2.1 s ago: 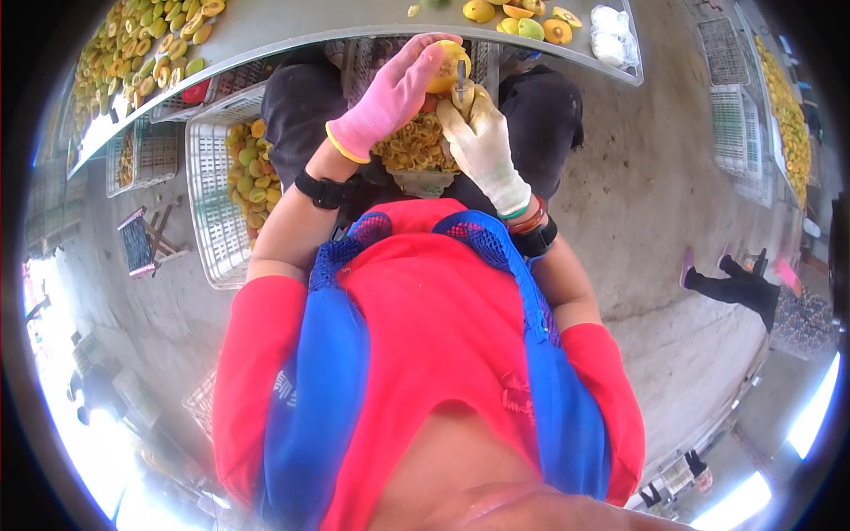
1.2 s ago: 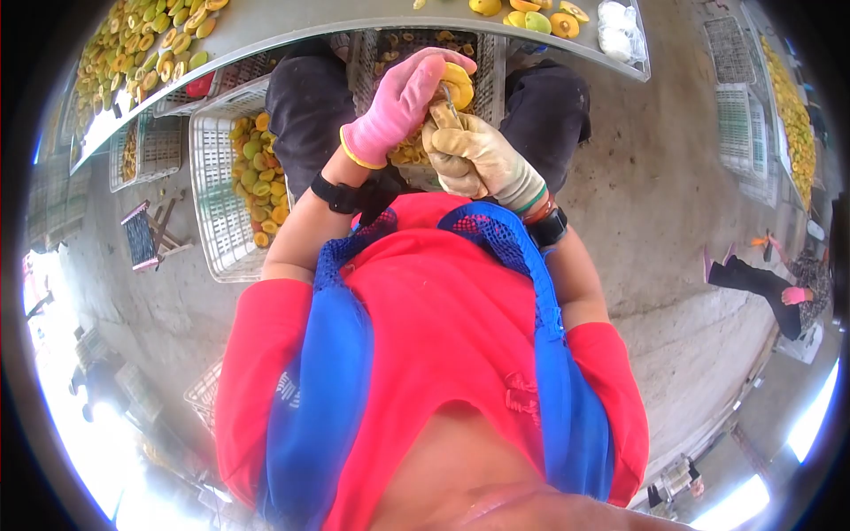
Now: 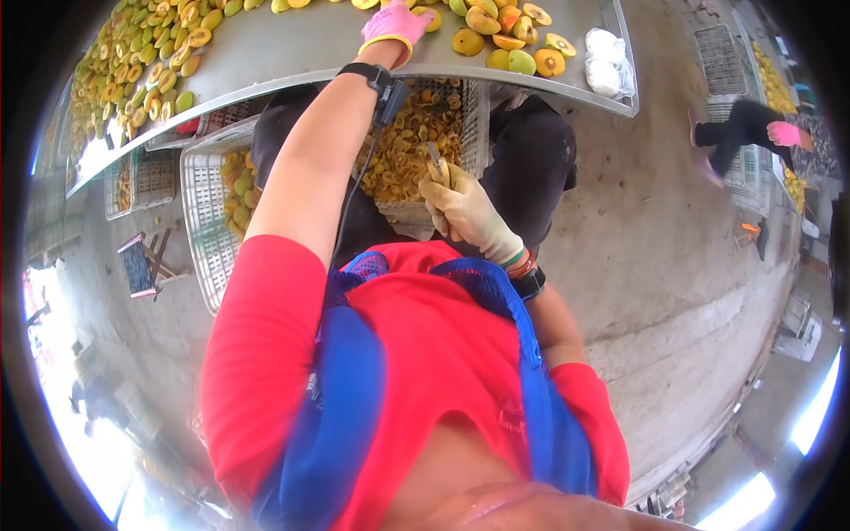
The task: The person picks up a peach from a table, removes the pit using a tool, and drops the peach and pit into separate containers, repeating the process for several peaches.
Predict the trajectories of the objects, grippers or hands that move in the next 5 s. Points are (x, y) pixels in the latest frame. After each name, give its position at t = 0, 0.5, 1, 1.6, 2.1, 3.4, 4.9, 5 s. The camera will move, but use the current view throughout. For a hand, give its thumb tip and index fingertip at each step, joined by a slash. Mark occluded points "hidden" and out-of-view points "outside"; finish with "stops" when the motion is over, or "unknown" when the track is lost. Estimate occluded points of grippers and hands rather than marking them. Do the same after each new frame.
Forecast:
metal pitting tool: (437, 162) (444, 140) (424, 148) (413, 164) (407, 188) (428, 162) (435, 154) (428, 154)
yellow peach half: (428, 19) (416, 50) (391, 166) (391, 177) (393, 190) hidden hidden hidden
yellow peach half: (467, 41) (467, 41) (467, 41) (467, 41) (467, 41) (467, 41) (421, 131) (420, 134)
left hand: (432, 16)/(399, 10) (426, 46)/(427, 37) (379, 105)/(433, 112) (357, 108)/(436, 127) (382, 131)/(432, 160) (445, 49)/(422, 36) (396, 120)/(429, 97) (398, 130)/(425, 99)
right hand: (425, 183)/(430, 192) (429, 171)/(438, 163) (417, 178)/(423, 169) (402, 190)/(403, 182) (393, 222)/(407, 223) (415, 193)/(419, 192) (411, 184)/(413, 181) (410, 181)/(412, 180)

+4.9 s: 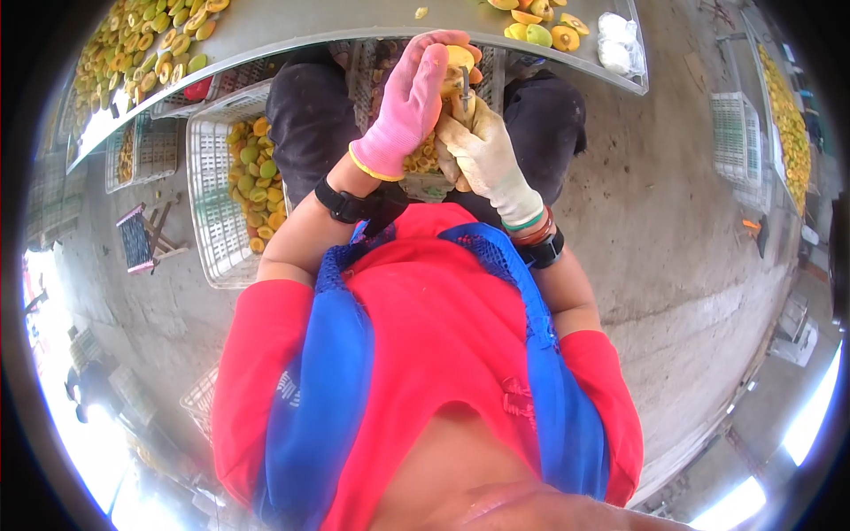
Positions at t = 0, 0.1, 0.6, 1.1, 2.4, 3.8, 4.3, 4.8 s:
metal pitting tool: (465, 93) (459, 92) (454, 109) (432, 114) (519, 98) (475, 97) (465, 98) (457, 101)
yellow peach half: (457, 64) (457, 66) (452, 84) (437, 87) hidden hidden hidden hidden
yellow-green peach half: (538, 35) (538, 35) (538, 35) (538, 35) hidden (457, 76) (454, 78) (460, 79)
left hand: (436, 48)/(463, 39) (438, 58)/(461, 40) (436, 71)/(466, 62) (400, 54)/(450, 63) (532, 36)/(537, 32) (424, 34)/(471, 50) (427, 77)/(457, 47) (440, 72)/(467, 52)
right hand: (440, 120)/(441, 118) (439, 118)/(441, 117) (431, 141)/(438, 144) (416, 145)/(423, 150) (501, 113)/(499, 118) (451, 128)/(455, 128) (439, 138)/(437, 127) (438, 133)/(440, 130)

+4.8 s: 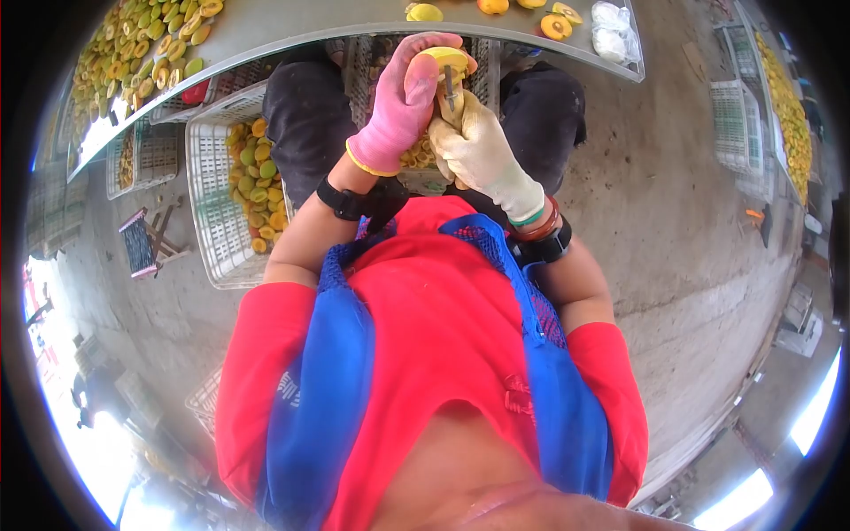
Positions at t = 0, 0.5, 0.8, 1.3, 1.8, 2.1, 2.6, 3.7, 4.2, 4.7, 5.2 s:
metal pitting tool: (449, 90) (437, 98) (435, 101) (434, 109) (431, 121) (433, 117) (441, 107) (444, 87) (446, 90) (436, 115) (431, 107)
yellow-green peach half: (446, 65) (434, 71) (439, 75) (435, 83) (436, 92) (246, 104) hidden hidden hidden hidden hidden
yellow-green peach half: (424, 13) (424, 13) (424, 13) (424, 13) (424, 13) (424, 13) (424, 13) (409, 45) (447, 65) (433, 69) hidden
left hand: (427, 60)/(457, 42) (392, 41)/(457, 51) (404, 41)/(462, 57) (387, 34)/(454, 69) (408, 41)/(444, 83) (220, 86)/(246, 85) (420, 10)/outside (380, 11)/(431, 24) (430, 55)/(451, 42) (393, 40)/(444, 46) (253, 56)/(230, 56)
right hand: (431, 123)/(432, 120) (418, 129)/(420, 127) (421, 132)/(424, 126) (422, 143)/(424, 143) (411, 149)/(421, 158) (414, 149)/(417, 152) (427, 128)/(434, 137) (431, 118)/(438, 115) (426, 115)/(431, 118) (426, 141)/(434, 158) (422, 133)/(428, 139)

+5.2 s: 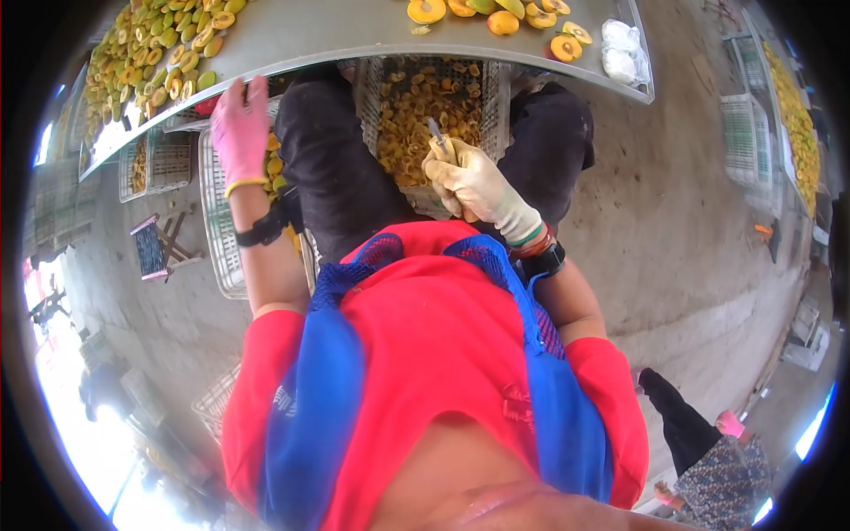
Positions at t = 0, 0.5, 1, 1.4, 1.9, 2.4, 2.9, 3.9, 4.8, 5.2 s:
metal pitting tool: (438, 138) (459, 127) (468, 100) (463, 110) (458, 119) hidden hidden hidden hidden (441, 137)
orange-yellow peach half: (426, 9) (433, 7) (435, 45) (441, 91) (447, 99) (456, 99) (427, 96) (427, 111) (425, 120) (426, 106)
left hand: (263, 79)/(240, 77) (443, 12)/(408, 3) (434, 39)/(437, 25) (436, 64)/(459, 55) (443, 77)/(456, 67) (443, 73)/(459, 72) (419, 64)/(455, 87) (427, 81)/(452, 88) (422, 91)/(450, 97) (402, 62)/(457, 94)
right hand: (429, 164)/(435, 169) (449, 150)/(452, 156) (453, 129)/(460, 124) (452, 134)/(463, 128) (441, 153)/(448, 150) (439, 147)/(444, 142) (426, 148)/(431, 148) (417, 152)/(428, 159) (421, 165)/(429, 163) (422, 156)/(431, 158)

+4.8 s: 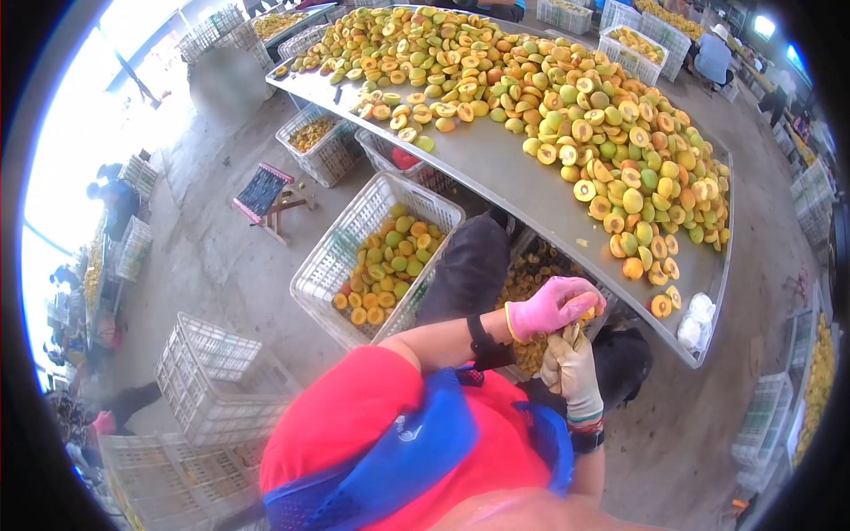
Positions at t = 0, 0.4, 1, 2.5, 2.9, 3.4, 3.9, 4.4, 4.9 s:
metal pitting tool: hidden (574, 327) (569, 323) (557, 318) (557, 312) (582, 317) (602, 334) (612, 322) (597, 325)
orange-yellow peach half: (586, 313) (587, 305) (585, 308) (570, 301) (531, 265) hidden hidden hidden hidden
orange peach half: hidden hidden hidden hidden hidden (631, 259) (624, 243) (621, 294) (610, 321)
left hand: (591, 297)/(597, 308) (592, 273)/(597, 307) (588, 283)/(595, 304) (572, 261)/(587, 295) (517, 220)/(550, 247) (495, 201)/(487, 186) (623, 255)/(614, 231) (622, 285)/(622, 286) (607, 298)/(609, 298)
right hand: (554, 335)/(558, 338) (557, 331)/(559, 335) (552, 333)/(556, 335) (538, 332)/(538, 337) (537, 324)/(540, 330) (563, 327)/(564, 329) (587, 342)/(585, 347) (592, 329)/(594, 332) (577, 334)/(584, 335)

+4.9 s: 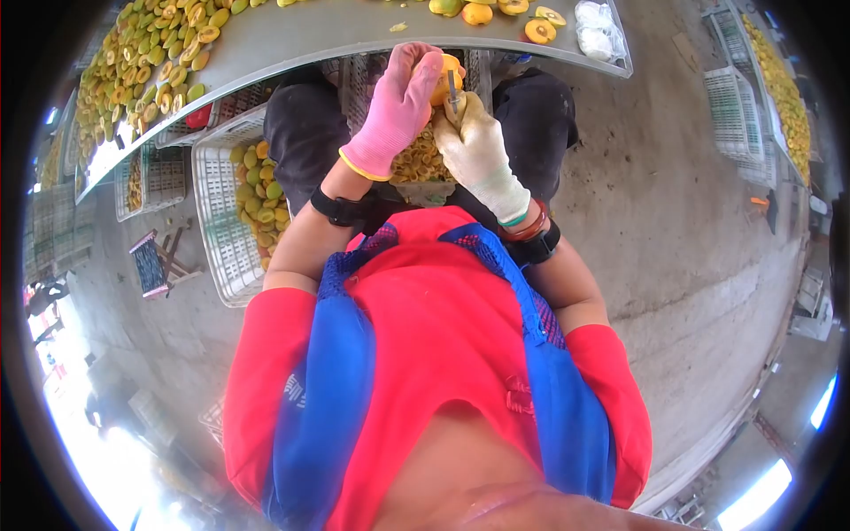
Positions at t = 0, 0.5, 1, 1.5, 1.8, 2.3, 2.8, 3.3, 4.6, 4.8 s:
metal pitting tool: (453, 92) (436, 119) (427, 122) (440, 112) (458, 97) (443, 97) (439, 83) (438, 88) (431, 95) (429, 97)
orange peach half: (448, 77) (438, 94) hidden hidden hidden hidden hidden hidden hidden hidden
green-orange peach half: (446, 5) (446, 5) (446, 5) (446, 5) (435, 6) (415, 9) (412, 62) (428, 72) (417, 76) (418, 77)
left hand: (431, 56)/(442, 54) (426, 66)/(451, 68) (246, 125)/(238, 125) (418, 19)/outside (462, 15)/outside outside (386, 31)/(422, 36) (401, 56)/(430, 42) (383, 52)/(419, 54) (387, 59)/(419, 56)
right hand: (437, 119)/(448, 113) (420, 146)/(427, 147) (418, 146)/(427, 134) (438, 132)/(448, 125) (450, 117)/(462, 115) (435, 120)/(437, 118) (425, 111)/(438, 108) (428, 114)/(435, 108) (417, 127)/(428, 122) (415, 130)/(427, 123)

